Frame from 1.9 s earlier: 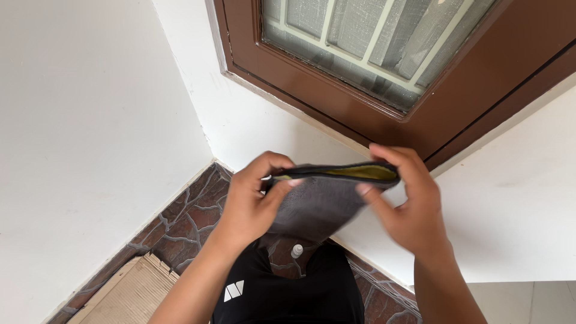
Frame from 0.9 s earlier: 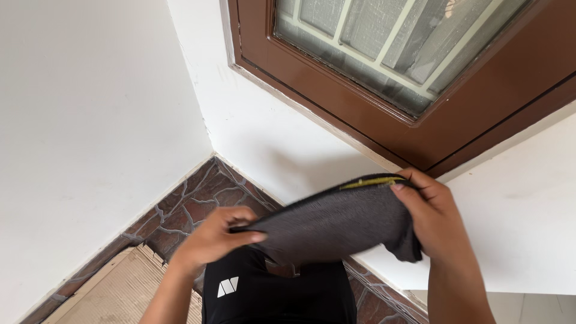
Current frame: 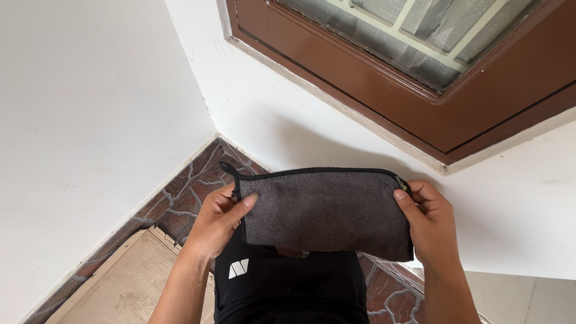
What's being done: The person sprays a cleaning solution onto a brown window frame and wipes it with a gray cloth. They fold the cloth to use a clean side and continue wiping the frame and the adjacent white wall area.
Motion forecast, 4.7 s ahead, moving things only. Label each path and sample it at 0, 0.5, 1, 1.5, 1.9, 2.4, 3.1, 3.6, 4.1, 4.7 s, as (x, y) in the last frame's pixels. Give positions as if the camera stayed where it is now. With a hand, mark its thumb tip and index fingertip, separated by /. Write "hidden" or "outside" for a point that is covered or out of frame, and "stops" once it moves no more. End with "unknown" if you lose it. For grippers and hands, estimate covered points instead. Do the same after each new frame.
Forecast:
gray microfiber cloth: (324, 212) (331, 206) (297, 206) (301, 207) (316, 216) (294, 207) (288, 208) (306, 196) (250, 199) (243, 214)
small white spray bottle: (301, 237) (301, 237) (301, 237) (301, 237) (301, 237) (301, 237) (301, 237) (301, 237) (301, 237) (290, 226)
left hand: (254, 197)/(261, 195) (254, 192)/(246, 186) (241, 195)/(299, 188) (268, 202)/(294, 197) (300, 244)/(301, 223) (272, 203)/(280, 193) (281, 186)/(265, 187) (319, 250)/(287, 195) (240, 203)/(247, 211) (230, 221)/(233, 218)
right hand: (400, 192)/(394, 191) (346, 178)/(344, 180) (306, 168)/(299, 169) (326, 170)/(332, 167) (335, 181)/(333, 166) (336, 192)/(334, 172) (308, 215)/(308, 197) (299, 206)/(298, 193) (295, 215)/(295, 207) (290, 227)/(294, 224)

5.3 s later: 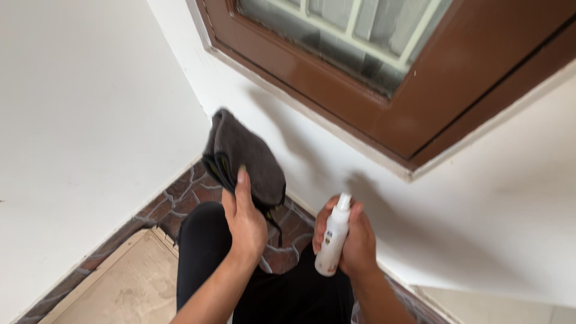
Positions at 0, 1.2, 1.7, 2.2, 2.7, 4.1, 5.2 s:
gray microfiber cloth: (243, 160) (307, 113) (303, 120) (305, 120) (305, 121) (308, 126) (408, 126)
small white spray bottle: (333, 237) (410, 178) (418, 176) (405, 164) (384, 150) (435, 182) (467, 205)
left hand: (240, 174)/(243, 164) (325, 151)/(306, 113) (323, 158)/(303, 118) (326, 158)/(304, 118) (327, 160)/(304, 120) (328, 163)/(310, 124) (440, 198)/(464, 147)
right hand: (360, 202)/(326, 208) (396, 169)/(434, 152) (403, 165)/(441, 153) (386, 157)/(423, 141) (368, 145)/(400, 124) (414, 172)/(460, 156) (438, 206)/(528, 202)

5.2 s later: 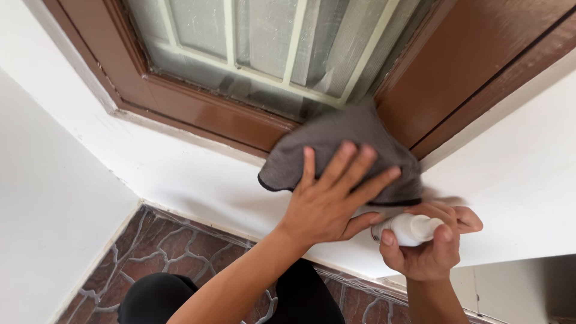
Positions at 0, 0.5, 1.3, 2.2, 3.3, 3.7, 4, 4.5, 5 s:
gray microfiber cloth: (342, 157) (310, 162) (323, 178) (337, 161) (317, 180) (327, 183) (308, 174) (329, 170) (319, 187)
small white spray bottle: (407, 229) (400, 230) (400, 234) (411, 230) (403, 225) (404, 229) (400, 224) (399, 216) (400, 219)
left hand: (384, 216)/(391, 170) (352, 194)/(349, 168) (357, 204)/(382, 188) (367, 183)/(401, 171) (345, 201)/(351, 177) (350, 205)/(373, 190) (336, 195)/(343, 167) (356, 196)/(381, 181) (350, 204)/(367, 188)
right hand: (385, 229)/(451, 227) (380, 233)/(437, 227) (380, 237)/(439, 234) (392, 231)/(460, 227) (383, 229)/(444, 214) (384, 230)/(444, 216) (382, 226)/(437, 209) (382, 215)/(431, 197) (384, 218)/(442, 204)

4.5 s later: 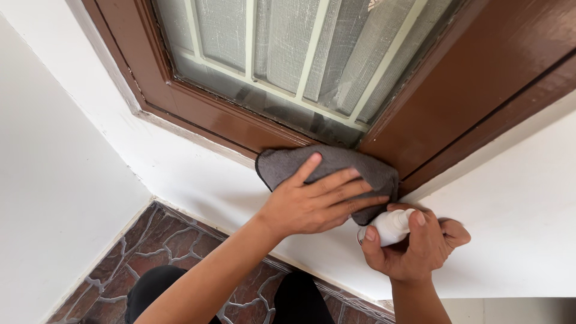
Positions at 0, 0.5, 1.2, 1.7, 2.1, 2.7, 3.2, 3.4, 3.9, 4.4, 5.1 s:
gray microfiber cloth: (328, 178) (318, 194) (311, 190) (322, 170) (310, 191) (292, 179) (309, 164) (293, 168) (306, 170) (290, 183) (287, 183)
small white spray bottle: (390, 227) (390, 229) (389, 230) (390, 226) (388, 227) (385, 224) (376, 224) (369, 220) (367, 220) stops
left hand: (352, 206)/(377, 193) (346, 214)/(363, 199) (338, 206)/(356, 192) (346, 192)/(368, 173) (337, 213)/(353, 197) (316, 196)/(330, 178) (337, 194)/(353, 169) (320, 191)/(327, 164) (333, 198)/(353, 176) (317, 199)/(329, 179) (312, 202)/(321, 177)
right hand: (374, 225)/(421, 210) (376, 228)/(430, 217) (378, 229)/(432, 216) (377, 226)/(432, 212) (376, 226)/(429, 212) (374, 224)/(421, 207) (365, 221)/(417, 205) (356, 220)/(401, 200) (353, 220)/(394, 204) (352, 217)/(390, 200) (349, 220)/(388, 205)

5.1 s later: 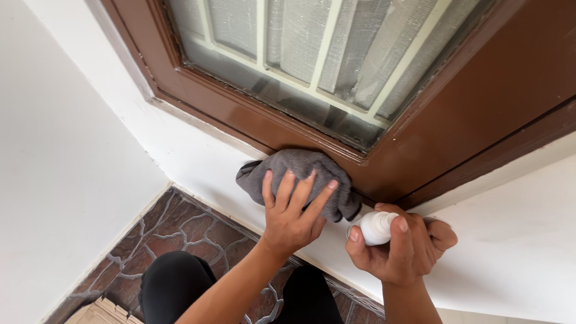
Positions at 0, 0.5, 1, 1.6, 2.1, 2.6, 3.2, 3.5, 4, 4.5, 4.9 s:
gray microfiber cloth: (298, 184) (301, 166) (296, 176) (281, 145) (298, 158) (298, 169) (277, 157) (291, 170) (304, 173) (279, 154) (294, 176)
small white spray bottle: (374, 228) (372, 227) (373, 219) (369, 215) (365, 207) (361, 213) (356, 212) stops
left hand: (321, 205)/(333, 181) (328, 196)/(338, 162) (323, 208)/(333, 177) (307, 173)/(316, 142) (325, 192)/(340, 164) (327, 203)/(347, 181) (305, 187)/(311, 155) (322, 204)/(340, 181) (332, 196)/(350, 178) (312, 179)/(297, 142) (321, 208)/(337, 185)
right hand: (359, 226)/(404, 216) (358, 225)/(399, 210) (356, 217)/(400, 197) (355, 214)/(395, 193) (351, 206)/(392, 184) (350, 210)/(393, 186) (344, 210)/(384, 187) (344, 210)/(385, 187) (346, 216)/(395, 200) stops

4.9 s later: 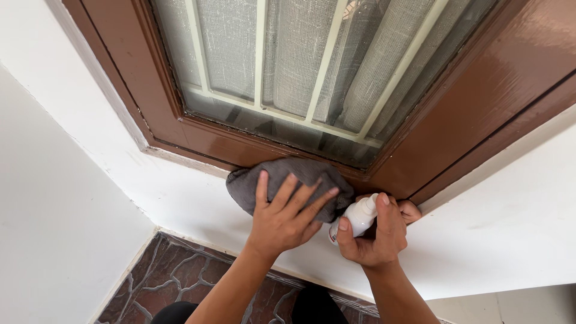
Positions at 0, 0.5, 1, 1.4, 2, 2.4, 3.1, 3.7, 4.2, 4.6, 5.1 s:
gray microfiber cloth: (290, 188) (282, 186) (261, 175) (286, 180) (290, 182) (263, 169) (259, 171) (268, 175) (288, 194) (244, 168) (245, 182)
small white spray bottle: (356, 217) (355, 215) (355, 215) (355, 217) (354, 217) (353, 216) (350, 215) (350, 218) (350, 222) (372, 256) (370, 245)
left hand: (320, 213)/(332, 189) (305, 204)/(320, 183) (291, 199)/(295, 169) (313, 204)/(324, 178) (322, 207)/(336, 185) (297, 189)/(285, 157) (293, 191)/(285, 159) (297, 200)/(296, 165) (319, 218)/(327, 191) (277, 189)/(267, 156) (273, 204)/(273, 176)
right hand: (345, 217)/(385, 194) (344, 215)/(383, 191) (341, 215)/(374, 187) (342, 217)/(377, 190) (342, 218)/(381, 194) (341, 216)/(378, 191) (340, 216)/(376, 191) (340, 218)/(375, 193) (337, 220)/(375, 199) (370, 254)/(413, 218) (350, 236)/(383, 220)

